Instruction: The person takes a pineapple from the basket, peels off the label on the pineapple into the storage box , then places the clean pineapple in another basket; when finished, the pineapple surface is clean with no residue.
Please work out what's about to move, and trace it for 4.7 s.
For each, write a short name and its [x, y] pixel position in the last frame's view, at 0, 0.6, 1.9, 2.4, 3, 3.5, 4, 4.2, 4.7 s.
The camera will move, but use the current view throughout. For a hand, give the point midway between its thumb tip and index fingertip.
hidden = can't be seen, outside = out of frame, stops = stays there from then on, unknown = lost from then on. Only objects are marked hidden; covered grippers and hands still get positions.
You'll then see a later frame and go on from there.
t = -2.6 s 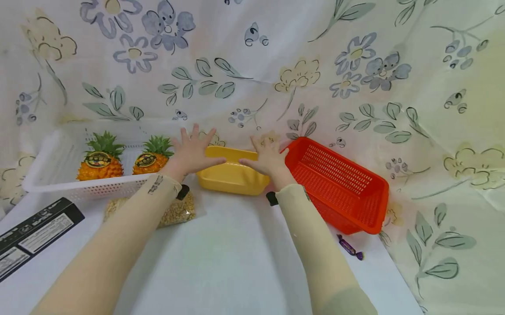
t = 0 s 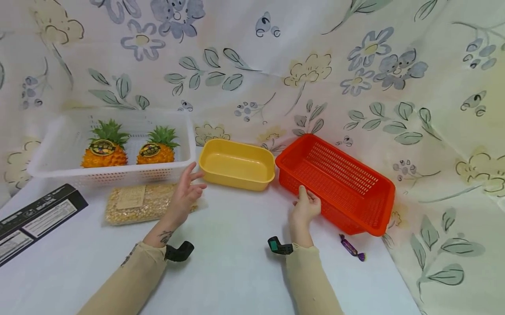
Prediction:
small pineapple: [156, 151] [156, 151] [156, 151] [156, 151] [156, 151] [167, 149] [167, 148] [164, 148] [159, 144]
left hand: [197, 172] [185, 160] [156, 84] [152, 104] [163, 135] [164, 152] [160, 152] [159, 148] [158, 135]

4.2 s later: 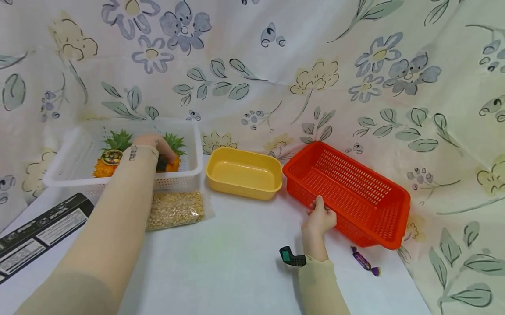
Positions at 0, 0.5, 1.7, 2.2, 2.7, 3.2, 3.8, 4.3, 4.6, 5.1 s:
small pineapple: [170, 158] [164, 155] [225, 183] [238, 227] [242, 237] [241, 234] [239, 233] [238, 232] [242, 227] [248, 214]
round sticker label with white back: hidden hidden [208, 176] [223, 222] [228, 229] [228, 224] [228, 222] [229, 221] [233, 214] [238, 202]
left hand: [166, 158] [166, 145] [218, 179] [231, 229] [234, 236] [234, 225] [228, 224] [223, 230] [226, 223] [232, 210]
right hand: [321, 199] [321, 199] [322, 200] [322, 199] [322, 200] [300, 199] [263, 225] [266, 228] [268, 224] [272, 213]

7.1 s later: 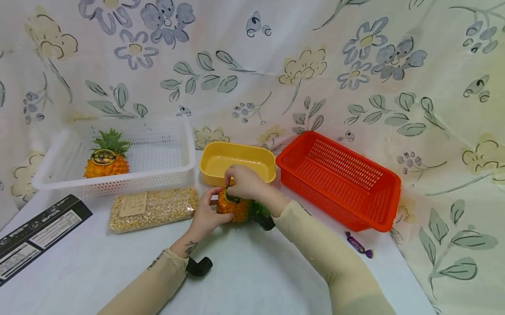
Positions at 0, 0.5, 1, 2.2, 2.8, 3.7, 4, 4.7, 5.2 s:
small pineapple: [238, 207] [236, 208] [235, 207] [242, 205] [239, 205] [240, 204] [239, 204] [239, 204] [239, 218]
round sticker label with white back: [231, 196] [231, 196] [235, 192] [257, 179] stops
left hand: [227, 202] [227, 203] [227, 203] [228, 203] [227, 204] [169, 189] [130, 182] [110, 178] [108, 178]
right hand: [227, 190] [232, 196] [241, 198] [261, 167] [237, 186] [226, 203] [225, 204] [220, 203] [224, 224]

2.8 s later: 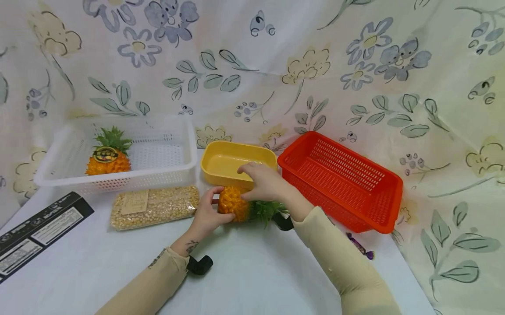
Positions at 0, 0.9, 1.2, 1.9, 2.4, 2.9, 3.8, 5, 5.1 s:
small pineapple: [241, 205] [241, 204] [240, 203] [240, 204] [240, 218] [253, 232] [257, 230] [255, 231] [255, 233]
left hand: [229, 203] [170, 187] [131, 180] [112, 176] stops
right hand: [239, 186] [228, 202] [227, 203] [222, 202] [225, 223] [251, 244] [255, 222] [250, 232] [250, 235]

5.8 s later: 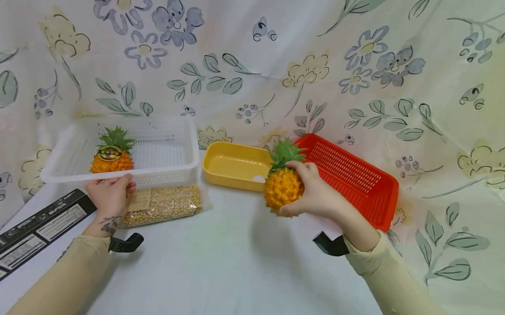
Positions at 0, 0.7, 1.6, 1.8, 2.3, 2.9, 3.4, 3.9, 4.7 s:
small pineapple: [284, 184] [352, 174] [346, 193] stops
left hand: [114, 173] [113, 173] [113, 173] [114, 172] [114, 173] [115, 172] [115, 172] [116, 173] [145, 130]
right hand: [282, 189] [348, 173] [337, 183] [334, 176] [318, 160] [308, 159] [308, 173] [306, 192] [320, 193]

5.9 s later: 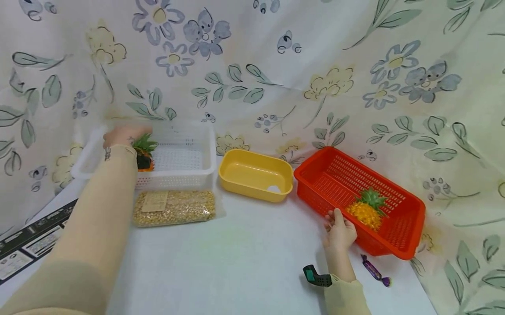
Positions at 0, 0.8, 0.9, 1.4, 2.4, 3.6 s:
small pineapple: [142, 157] [144, 156] [144, 157] [144, 156] [146, 150] [238, 205]
left hand: [136, 132] [144, 157] [142, 158] [140, 157] [145, 145] [230, 203]

